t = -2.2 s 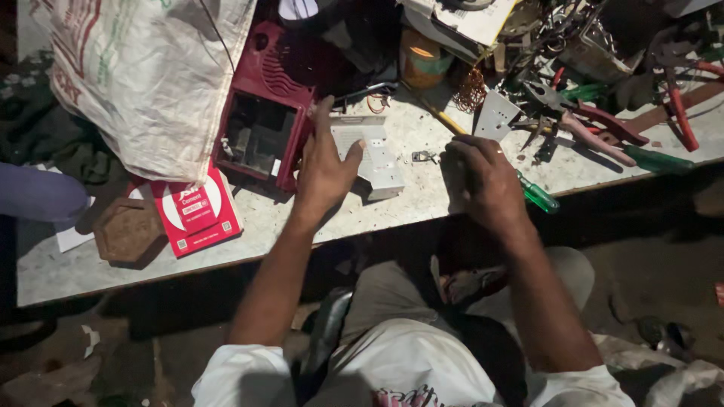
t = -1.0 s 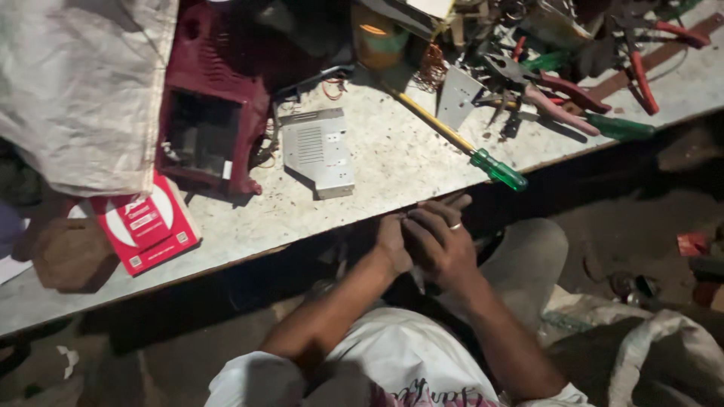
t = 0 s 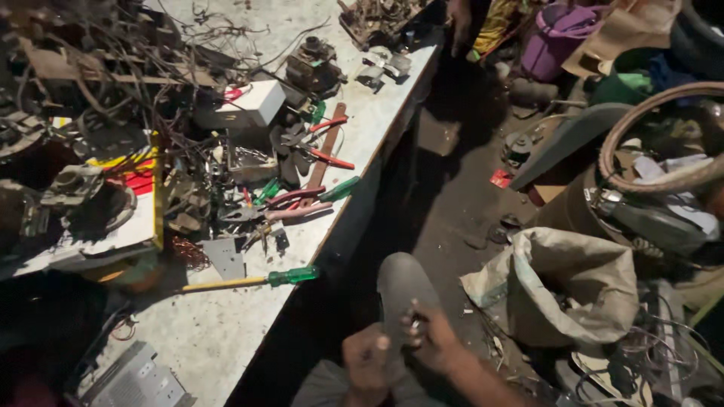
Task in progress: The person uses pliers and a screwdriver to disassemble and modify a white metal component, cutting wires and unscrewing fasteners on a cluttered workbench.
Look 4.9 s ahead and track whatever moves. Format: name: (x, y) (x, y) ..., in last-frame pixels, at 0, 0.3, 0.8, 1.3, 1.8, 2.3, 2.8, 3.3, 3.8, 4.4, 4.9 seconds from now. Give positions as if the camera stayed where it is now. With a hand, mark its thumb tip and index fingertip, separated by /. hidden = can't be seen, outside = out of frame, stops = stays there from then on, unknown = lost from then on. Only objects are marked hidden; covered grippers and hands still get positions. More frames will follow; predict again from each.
left hand: (386, 336)/(383, 344) (317, 338)/(318, 338) (265, 312)/(255, 330) (270, 313)/(260, 332) (272, 315)/(259, 330) (267, 323)/(259, 333) (246, 332)/(239, 341) (239, 327)/(227, 344) (226, 350)/(211, 369) outside outside
right hand: (415, 303)/(413, 314) (468, 290)/(468, 302) (495, 339)/(497, 344) (517, 332)/(515, 332) (505, 320)/(501, 322) (505, 331)/(503, 341) (625, 283)/(635, 268) (557, 261)/(562, 257) (398, 290)/(390, 271) (299, 305)/(265, 300) (288, 307)/(261, 312)

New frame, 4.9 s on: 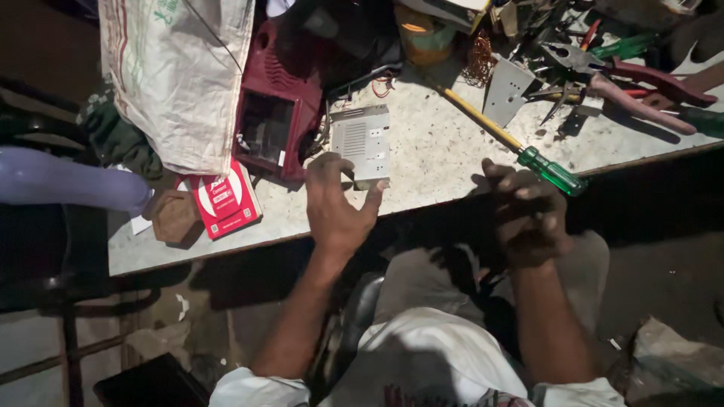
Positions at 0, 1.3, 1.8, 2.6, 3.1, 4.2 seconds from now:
white slotted metal plate: (362, 145) (393, 148) (400, 162) (407, 180) (403, 178) (412, 214)
pink-handled pliers: (617, 85) (617, 85) (617, 85) (617, 85) (599, 93) (537, 266)
left hand: (384, 183)/(348, 164) (358, 116)/(364, 101) (365, 125)/(357, 119) (389, 176)/(374, 143) (386, 186)/(387, 172) (393, 237)/(404, 221)
right hand: (548, 223)/(519, 202) (517, 260)/(512, 244) (502, 258)/(497, 244) (432, 193)/(441, 159) (610, 120)/(624, 79) (508, 274)/(512, 272)

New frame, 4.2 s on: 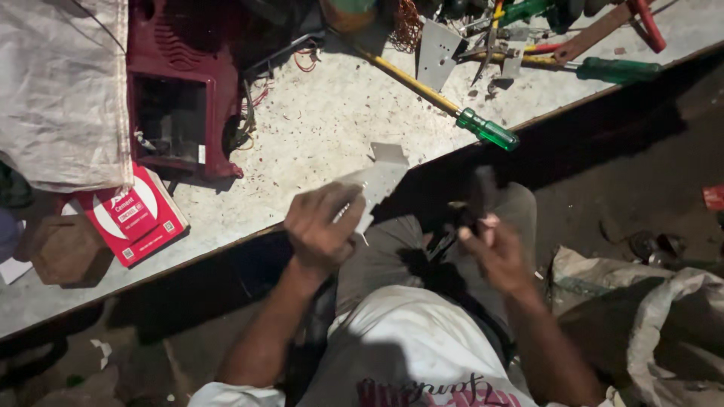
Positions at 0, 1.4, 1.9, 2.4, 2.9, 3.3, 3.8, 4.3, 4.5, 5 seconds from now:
white slotted metal plate: (371, 187) (380, 212) (374, 230) (355, 218) (381, 184) (347, 194) (325, 201) stops
pink-handled pliers: (484, 215) (437, 224) (441, 252) (427, 274) (425, 257) (490, 181) (578, 51) (600, 53) (597, 56) (589, 75)
left hand: (350, 215)/(360, 195) (380, 248)/(384, 237) (364, 259)/(356, 235) (330, 217)/(337, 210) (335, 182)/(351, 178) (300, 194)/(321, 186) (292, 205)/(302, 201) (293, 203)/(298, 201) (298, 201)/(298, 198) (298, 207)/(302, 202)
right hand: (464, 229)/(467, 226) (429, 244)/(427, 229) (427, 277)/(419, 267) (425, 298)/(410, 293) (433, 284)/(411, 283) (474, 203)/(461, 184) (582, 57)/(604, 60) (621, 70)/(635, 22) (615, 74)/(635, 19) (599, 103)/(613, 48)

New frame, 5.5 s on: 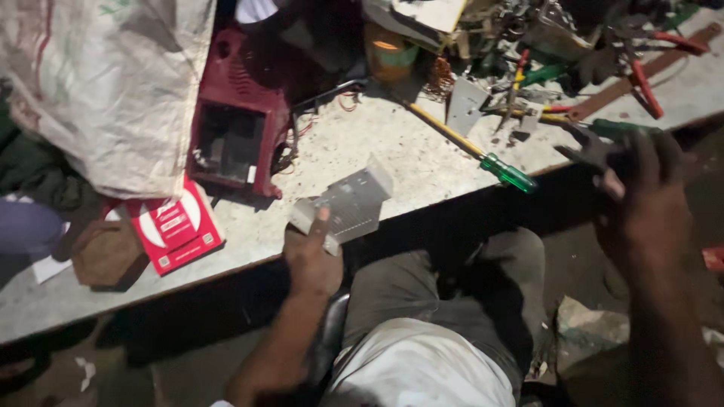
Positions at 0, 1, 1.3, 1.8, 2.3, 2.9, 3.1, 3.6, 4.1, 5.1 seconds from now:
white slotted metal plate: (345, 206) (415, 252) (409, 250) (410, 250) (414, 240) (384, 216) (378, 215) (363, 220) (330, 231) (319, 184)
pink-handled pliers: (605, 164) (525, 229) (517, 234) (519, 230) (527, 227) (502, 244) (482, 263) (465, 264) (431, 207) (392, 159)
left hand: (323, 212)/(317, 197) (396, 250)/(386, 205) (390, 241)/(383, 207) (382, 239)/(384, 213) (385, 240)/(385, 215) (355, 229)/(364, 216) (353, 229)/(364, 213) (316, 248)/(340, 210) (284, 266)/(315, 202) (342, 203)/(313, 153)
right hand: (597, 195)/(636, 136) (469, 260)/(476, 243) (462, 264)/(482, 240) (465, 258)/(478, 240) (487, 247)/(488, 239) (482, 272)/(502, 282) (469, 292)/(475, 282) (469, 294)/(462, 262) (440, 224)/(448, 199) unknown

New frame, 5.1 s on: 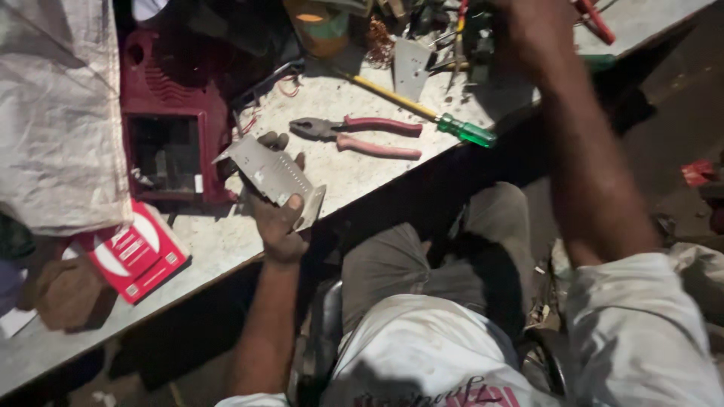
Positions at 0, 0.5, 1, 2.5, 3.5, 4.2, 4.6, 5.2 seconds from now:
white slotted metal plate: (271, 179) (271, 178) (273, 183) (269, 195) (296, 186) (294, 204) stops
wire cutter with yellow and red handles: (459, 40) (459, 40) (459, 40) (459, 40) hidden (391, 269) (352, 265) (322, 270)
left hand: (300, 195)/(259, 146) (284, 200)/(265, 151) (287, 188)/(261, 163) (278, 199)/(268, 169) (305, 202)/(296, 188) (332, 211)/(313, 173) (327, 211)/(308, 175) (320, 207)/(313, 177)

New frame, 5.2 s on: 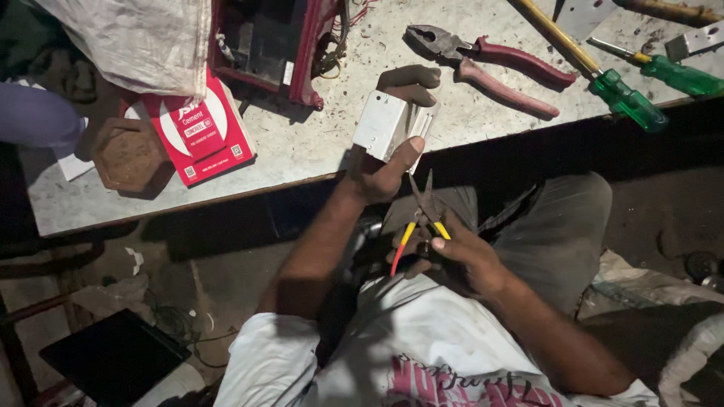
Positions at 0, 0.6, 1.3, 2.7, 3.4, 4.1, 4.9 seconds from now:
white slotted metal plate: (394, 128) (397, 121) (396, 85) (406, 88) stops
wire cutter with yellow and red handles: (422, 215) (683, 121) outside outside outside outside hidden
short green-handled screwdriver: (667, 69) (667, 69) (652, 55) (485, 233) (448, 228) (468, 235) (455, 236)
left hand: (422, 139)/(428, 100) (433, 126)/(423, 83) (418, 86)/(401, 62) (455, 247)/(437, 190) (438, 236)/(450, 213) (438, 239)/(452, 213) (439, 245)/(446, 218)
right hand: (438, 242)/(415, 208) (630, 139)/(692, 107) (643, 74)/(667, 51) (502, 226)/(510, 207) (507, 241)/(498, 219) (515, 251)/(518, 222) (490, 250)/(491, 225)

